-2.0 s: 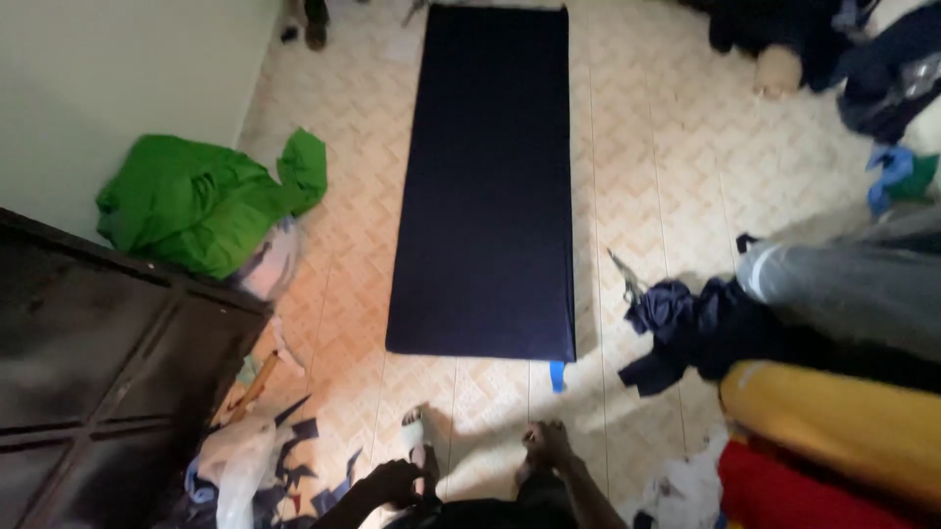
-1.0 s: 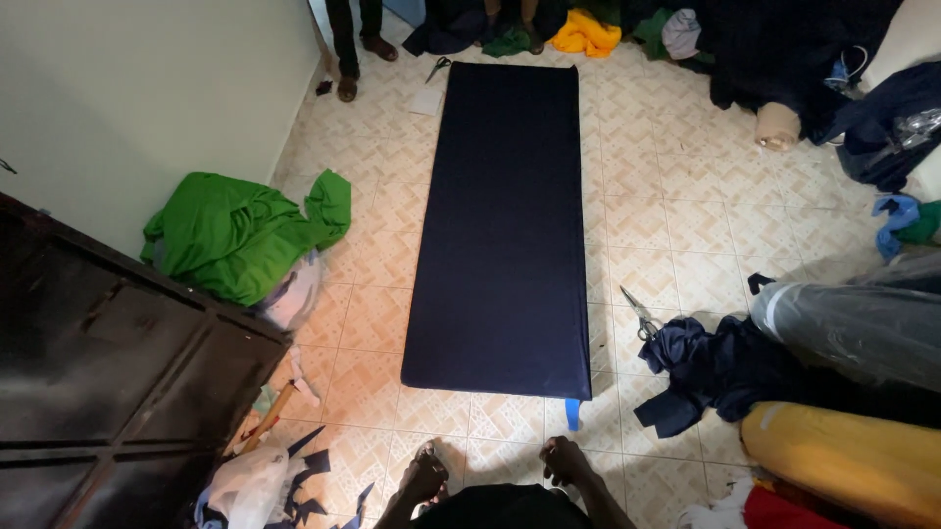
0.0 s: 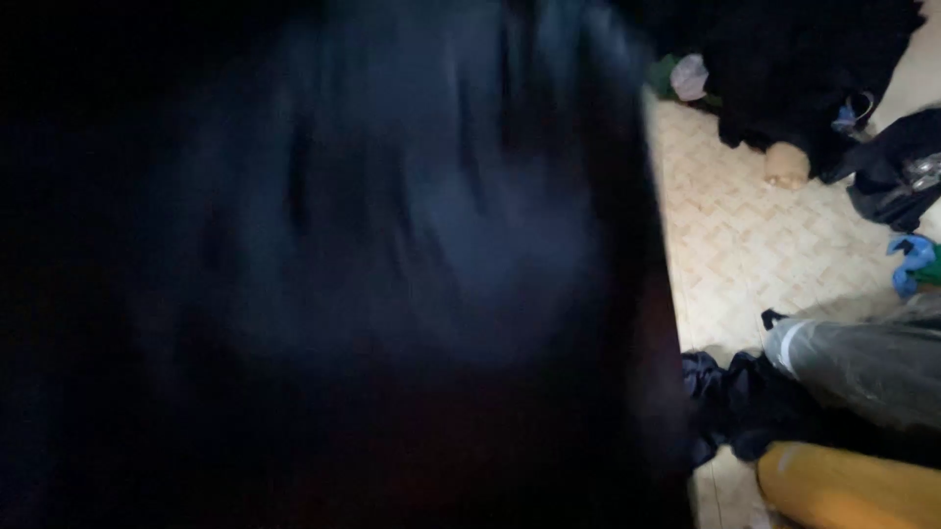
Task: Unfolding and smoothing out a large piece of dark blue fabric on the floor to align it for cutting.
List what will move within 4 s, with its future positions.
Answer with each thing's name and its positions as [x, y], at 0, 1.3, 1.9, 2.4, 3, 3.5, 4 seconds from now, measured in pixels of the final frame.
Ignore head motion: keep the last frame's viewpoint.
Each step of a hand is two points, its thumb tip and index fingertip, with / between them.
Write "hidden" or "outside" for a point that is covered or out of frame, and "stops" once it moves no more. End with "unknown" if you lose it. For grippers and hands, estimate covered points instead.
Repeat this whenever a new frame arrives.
large dark blue fabric sheet: [353, 257] [515, 266] [502, 266] [504, 247] [506, 268] [524, 268] [520, 289]
left hand: [370, 337]/[339, 348] [398, 323]/[402, 326] [386, 326]/[385, 326] [504, 327]/[492, 324] [493, 359]/[491, 360] [416, 346]/[418, 359] [376, 368]/[382, 378]
right hand: [629, 295]/[603, 310] [642, 349]/[640, 361] [635, 338]/[636, 349] [494, 361]/[498, 356] [503, 385]/[519, 400] [629, 387]/[624, 384] [696, 397]/[692, 407]

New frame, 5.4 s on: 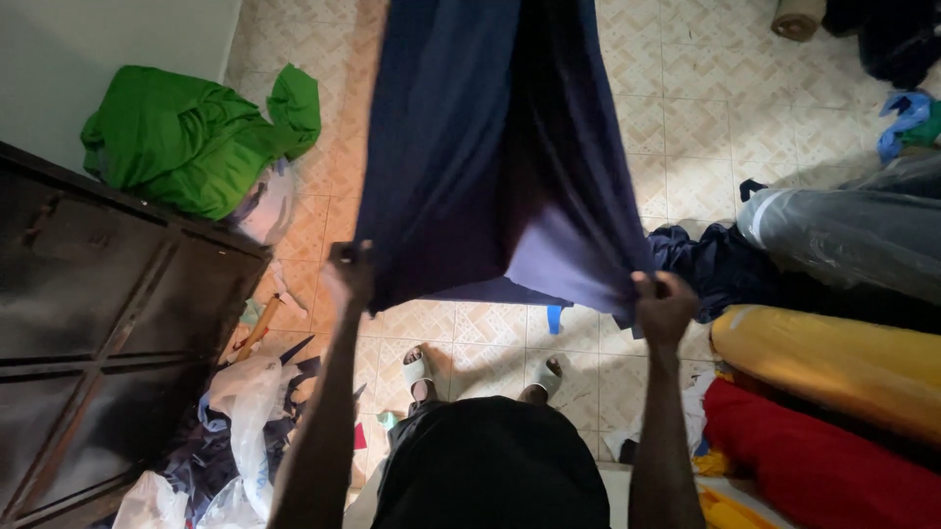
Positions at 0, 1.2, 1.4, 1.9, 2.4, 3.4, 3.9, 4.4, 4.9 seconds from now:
large dark blue fabric sheet: [497, 162] [509, 173] [497, 169] [496, 168] [504, 165] [416, 114] [314, 115] [420, 151] [478, 140]
left hand: [365, 239]/[353, 246] [485, 281]/[467, 279] [491, 288]/[483, 285] [497, 281]/[488, 279] [496, 280]/[491, 279] [412, 62]/[413, 61] unknown
right hand: [635, 270]/[647, 280] [532, 289]/[541, 287] [510, 298]/[512, 287] [494, 294]/[496, 287] [490, 294]/[489, 294] [503, 285]/[492, 304] [489, 316]/[490, 328] [576, 320]/[586, 326] [570, 222]/[573, 225]

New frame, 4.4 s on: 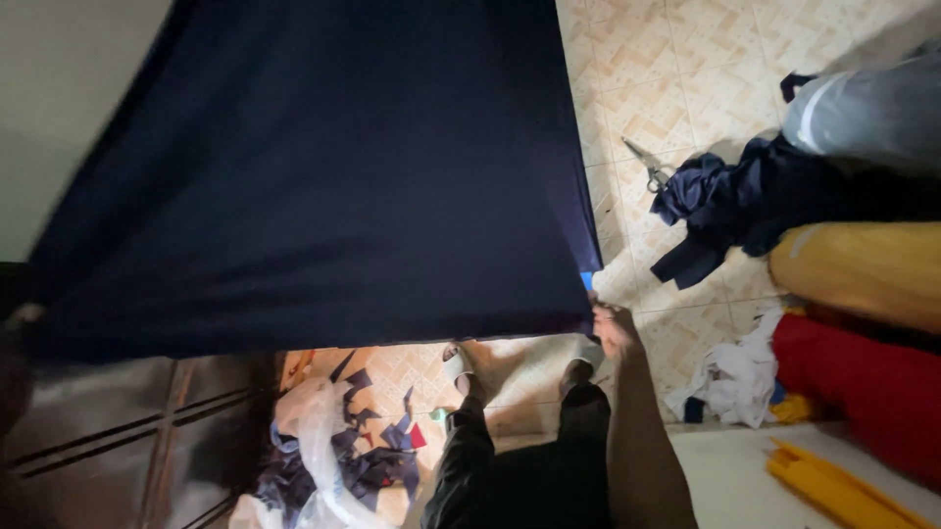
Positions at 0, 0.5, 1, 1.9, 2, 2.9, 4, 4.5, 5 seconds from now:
large dark blue fabric sheet: [353, 184] [414, 152] [472, 189] [491, 230] [491, 230] [489, 227] [498, 244] stops
left hand: [35, 301]/[32, 265] [291, 241]/[307, 244] [371, 275]/[372, 288] [412, 279]/[409, 282] [412, 280]/[407, 284] [412, 285]/[405, 293] [415, 291]/[404, 297] stops
right hand: [588, 306]/[599, 311] [546, 210]/[551, 211] [615, 226]/[621, 229] [601, 243]/[602, 246] [600, 244]/[602, 245] [595, 255]/[600, 257] [603, 265]/[606, 268] stops

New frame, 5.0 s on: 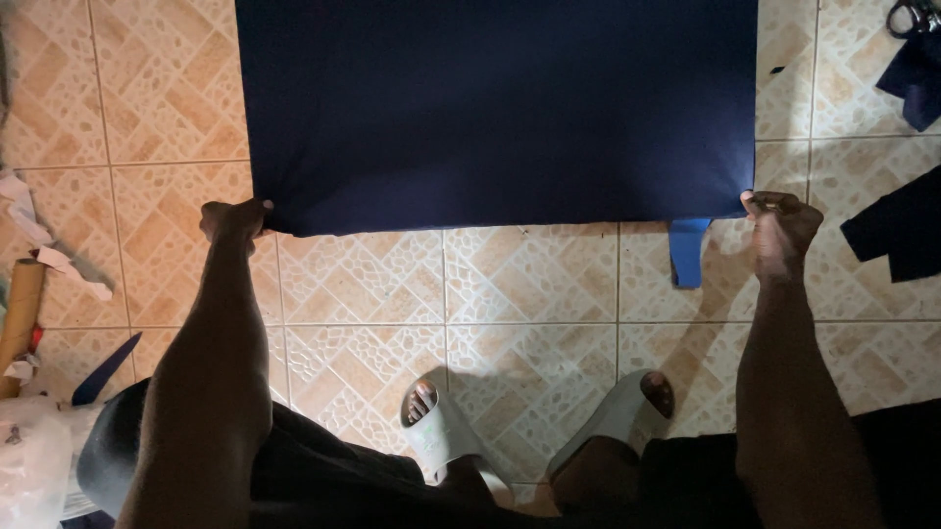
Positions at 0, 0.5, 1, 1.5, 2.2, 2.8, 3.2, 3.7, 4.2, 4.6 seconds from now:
large dark blue fabric sheet: [503, 115] [506, 117] [505, 119] [494, 124] [489, 118] [498, 126] [499, 116] [509, 112] [494, 69] [530, 15]
left hand: [271, 207]/[242, 215] [273, 208]/[241, 216] [274, 198]/[260, 224] [272, 202]/[247, 214] [269, 207]/[248, 212] [285, 148]/[270, 116] [506, 137]/[481, 98] [538, 115]/[527, 76] [553, 115]/[529, 72] [562, 114]/[544, 68]
right hand: [740, 193]/[749, 197] [776, 170]/[796, 157] [502, 128]/[522, 84] [720, 162]/[738, 151] [746, 182]/[750, 188] [750, 185]/[751, 187] [694, 158]/[716, 133] [546, 101]/[565, 59] [731, 64]/[750, 32] [774, 74]/[800, 49]

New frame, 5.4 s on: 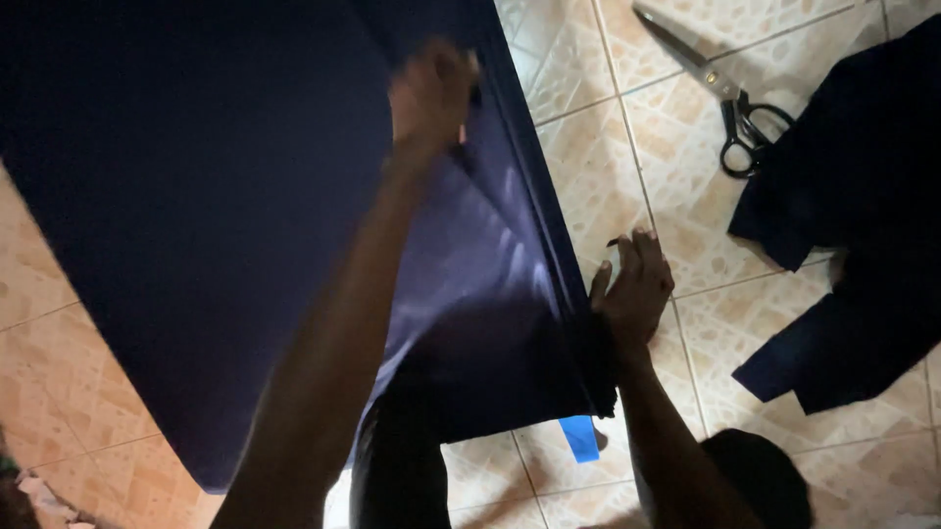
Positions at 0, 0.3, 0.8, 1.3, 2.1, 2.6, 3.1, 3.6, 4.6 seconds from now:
large dark blue fabric sheet: [301, 206] [310, 178] [313, 196] [334, 243] [341, 253] [340, 258] [330, 262] [318, 247] [311, 248]
left hand: [465, 61]/[463, 70] [465, 23]/[465, 37] [476, 108]/[481, 83] [468, 132]/[466, 116] [476, 150]/[460, 106] [463, 166]/[445, 111] [474, 161]/[453, 111] [484, 162]/[462, 108] [509, 151]/[493, 108]
right hand: [610, 261]/[624, 238] [613, 256]/[631, 232] [611, 257]/[628, 233] [536, 256]/[561, 243] [516, 194]/[525, 194] [505, 206]/[494, 190] [505, 175]/[509, 164] [480, 136]/[487, 110] [524, 294]/[538, 279]

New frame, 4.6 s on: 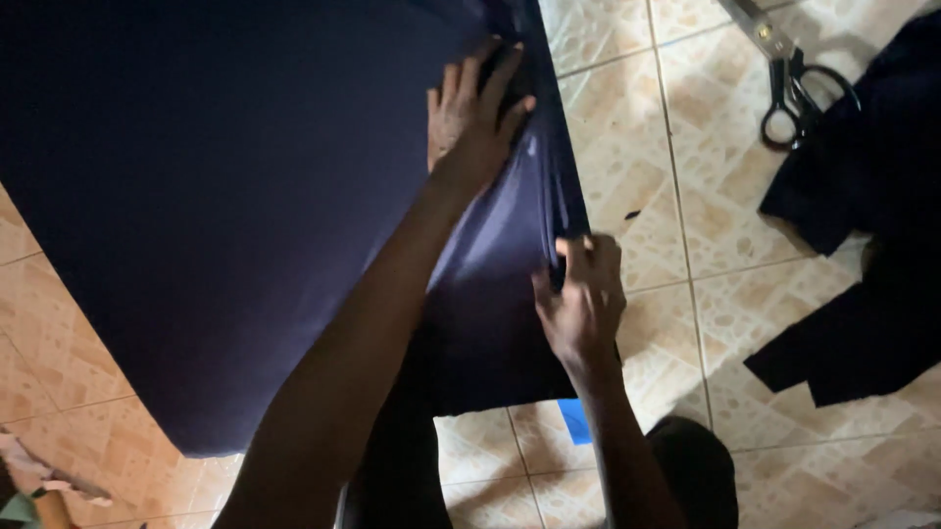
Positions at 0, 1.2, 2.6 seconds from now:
large dark blue fabric sheet: [301, 198] [375, 246] [372, 405]
left hand: [534, 99]/[519, 46] [591, 330]/[578, 321] [546, 391]/[568, 386]
right hand: [539, 265]/[556, 249] [645, 323]/[647, 345] [581, 399]/[588, 411]

